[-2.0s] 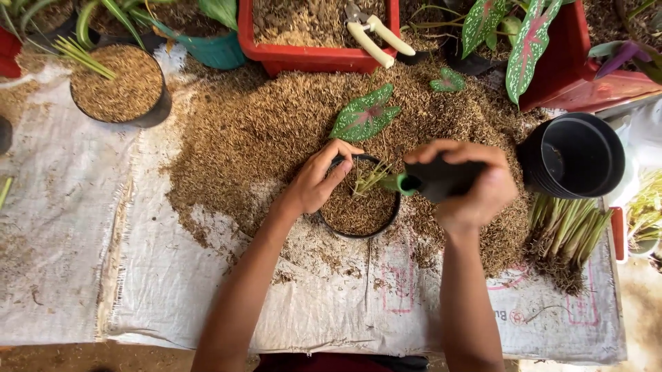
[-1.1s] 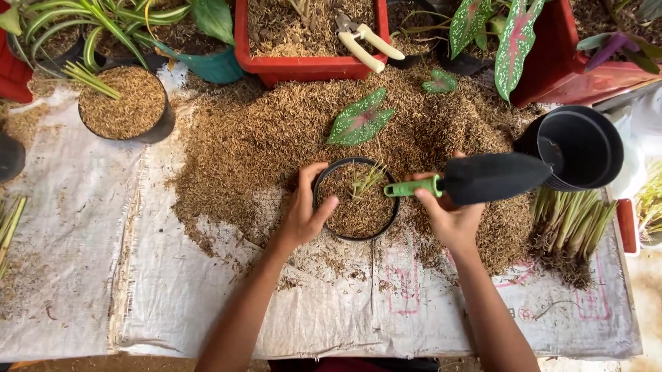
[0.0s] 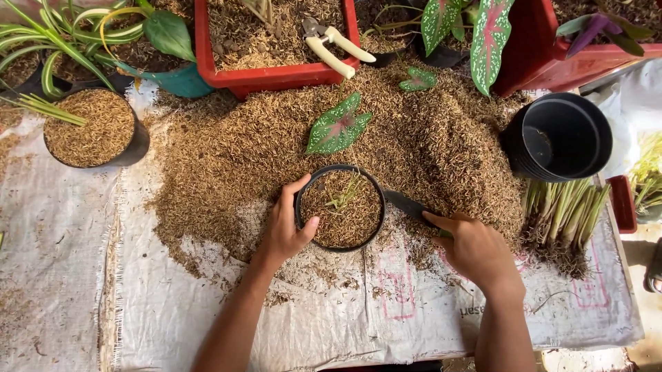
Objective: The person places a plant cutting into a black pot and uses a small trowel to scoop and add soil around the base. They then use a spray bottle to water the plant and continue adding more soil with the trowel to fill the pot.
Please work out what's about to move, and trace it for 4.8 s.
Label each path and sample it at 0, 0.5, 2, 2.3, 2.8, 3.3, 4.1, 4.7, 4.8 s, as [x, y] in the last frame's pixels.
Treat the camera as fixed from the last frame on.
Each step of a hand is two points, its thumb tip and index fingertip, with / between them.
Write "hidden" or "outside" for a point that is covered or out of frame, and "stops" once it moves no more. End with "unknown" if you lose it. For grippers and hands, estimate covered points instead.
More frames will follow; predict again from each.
black trowel with green handle: [419, 213] [393, 190] [401, 190] [398, 174] [410, 206] [416, 209] [405, 190] [408, 198] [409, 191]
left hand: [316, 216]/[311, 181] [315, 214]/[310, 181] [318, 215]/[312, 181] [317, 217]/[311, 183] [305, 217]/[310, 182] [311, 223]/[308, 192] [308, 220]/[306, 193] [303, 212]/[309, 188] [302, 212]/[309, 188]
right hand: [434, 238]/[429, 222] [408, 203]/[399, 185] [414, 197]/[402, 187] [423, 197]/[413, 191] [422, 227]/[423, 218] [428, 230]/[432, 221] [410, 197]/[412, 188] [415, 209]/[419, 198] [421, 205]/[422, 195]

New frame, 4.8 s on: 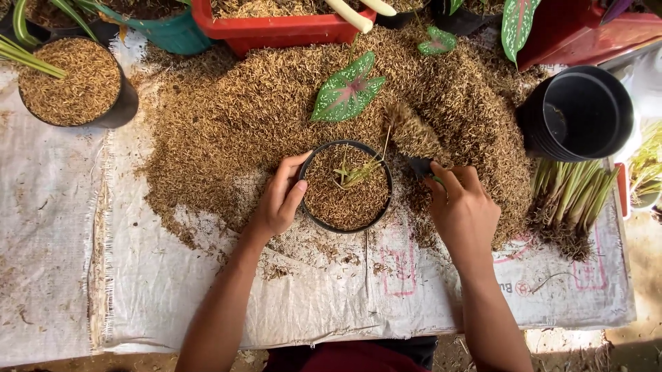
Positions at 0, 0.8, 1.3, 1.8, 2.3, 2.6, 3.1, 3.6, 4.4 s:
black trowel with green handle: [420, 163] [467, 115] [427, 192] [414, 165] [420, 167] [420, 163] [402, 171] [388, 169] [387, 153]
left hand: [305, 180]/[313, 155] [306, 177]/[315, 151] [307, 178]/[316, 151] [314, 198]/[315, 151] [308, 176]/[307, 146] [315, 195]/[308, 162] [315, 186]/[305, 160] [312, 183]/[305, 162] [313, 191]/[300, 160]
right hand: [432, 178]/[433, 168] [466, 139]/[475, 131] [437, 214]/[437, 205] [417, 176]/[426, 170] [432, 175]/[440, 170] [431, 173]/[439, 165] [419, 182]/[421, 173] [412, 178]/[406, 176] [406, 179]/[410, 172]

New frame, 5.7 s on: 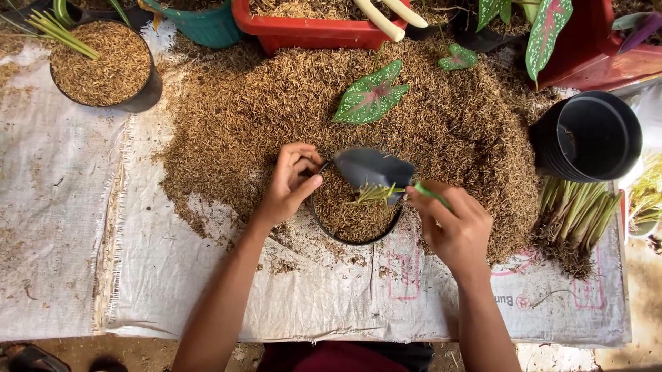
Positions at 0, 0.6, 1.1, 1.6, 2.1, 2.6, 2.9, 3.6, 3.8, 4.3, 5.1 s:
black trowel with green handle: [388, 173] [388, 175] [394, 165] [396, 161] [398, 156] [392, 162] [396, 158] [389, 167] [388, 164] [397, 157] [389, 159]
small black pot with short plant cutting: [356, 199] [357, 198] [357, 196] [358, 193] [359, 190] [358, 188] stops
left hand: [322, 180]/[315, 150] [321, 189]/[316, 156] [320, 188]/[317, 163] [324, 192]/[321, 159] [323, 198]/[321, 161] [325, 199]/[321, 159] [323, 181]/[314, 149] [322, 195]/[319, 158] [319, 182]/[313, 151] [319, 179]/[312, 150] [320, 191]/[316, 156]
right hand: [419, 194]/[412, 193] [423, 194]/[413, 197] [426, 184]/[415, 185] [433, 180]/[418, 178] [435, 181]/[422, 177] [424, 180]/[422, 178] [428, 178]/[427, 176] [423, 182]/[420, 182] [424, 180]/[423, 183] [433, 176]/[431, 176] [425, 177]/[422, 178]

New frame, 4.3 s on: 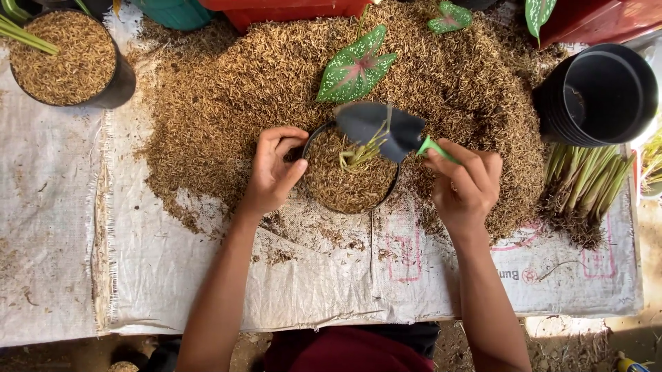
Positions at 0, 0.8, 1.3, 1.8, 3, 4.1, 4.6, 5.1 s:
black trowel with green handle: [393, 134] [385, 137] [380, 141] [386, 134] [386, 143] [435, 99] [447, 104] [435, 99]
left hand: [309, 164]/[300, 133] [313, 177]/[305, 139] [311, 177]/[305, 138] [313, 180]/[307, 139] [308, 176]/[303, 138] [312, 182]/[313, 138] [311, 182]/[314, 134] [311, 181]/[314, 129]
right hand: [433, 152]/[430, 153] [424, 154]/[420, 155] [419, 154]/[417, 156] [433, 151]/[423, 154] [426, 155]/[424, 152] [430, 91]/[463, 51] [551, 70]/[444, 97] [498, 62]/[423, 102]

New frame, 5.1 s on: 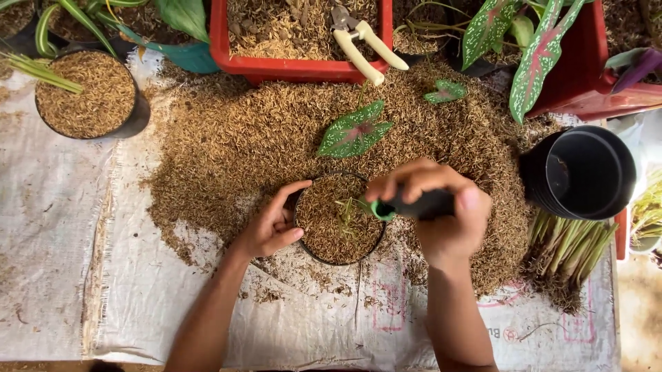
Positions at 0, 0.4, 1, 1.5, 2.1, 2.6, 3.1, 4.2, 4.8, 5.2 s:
black trowel with green handle: [411, 205] [418, 198] [399, 210] [394, 214] [377, 226] [366, 252] [369, 256] [351, 252] [362, 249] [394, 228]
left hand: [301, 233]/[309, 185] [303, 231]/[309, 184] [299, 234]/[308, 183] [298, 228]/[308, 184] [296, 230]/[306, 185] [295, 226]/[304, 184] stops
right hand: [462, 186]/[401, 202] [478, 183]/[415, 200] [452, 191]/[391, 206] [471, 209]/[390, 217] [419, 212]/[377, 227] [414, 260]/[415, 254] [419, 258]/[379, 271] [429, 259]/[390, 287] [419, 242]/[437, 250] [444, 207]/[401, 227]

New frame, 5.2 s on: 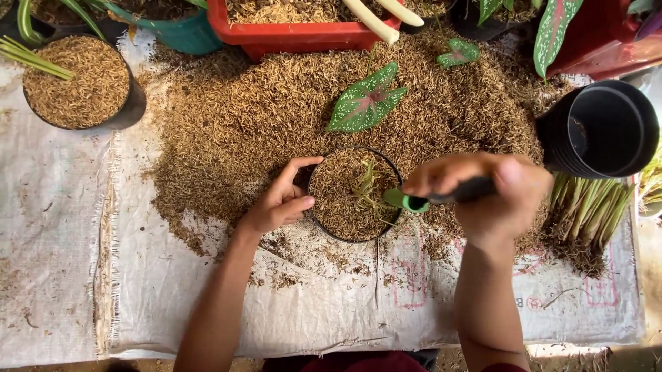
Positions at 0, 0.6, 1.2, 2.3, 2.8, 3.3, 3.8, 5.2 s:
black trowel with green handle: [437, 194] [437, 185] [430, 203] [438, 182] [419, 174] [431, 167] [437, 159] [429, 193]
right hand: [497, 165]/[443, 193] [493, 157]/[433, 183] [471, 175]/[422, 207] [528, 149]/[443, 173] [501, 161]/[434, 161] [494, 153]/[442, 149] [512, 146]/[457, 140] [490, 163]/[432, 176]

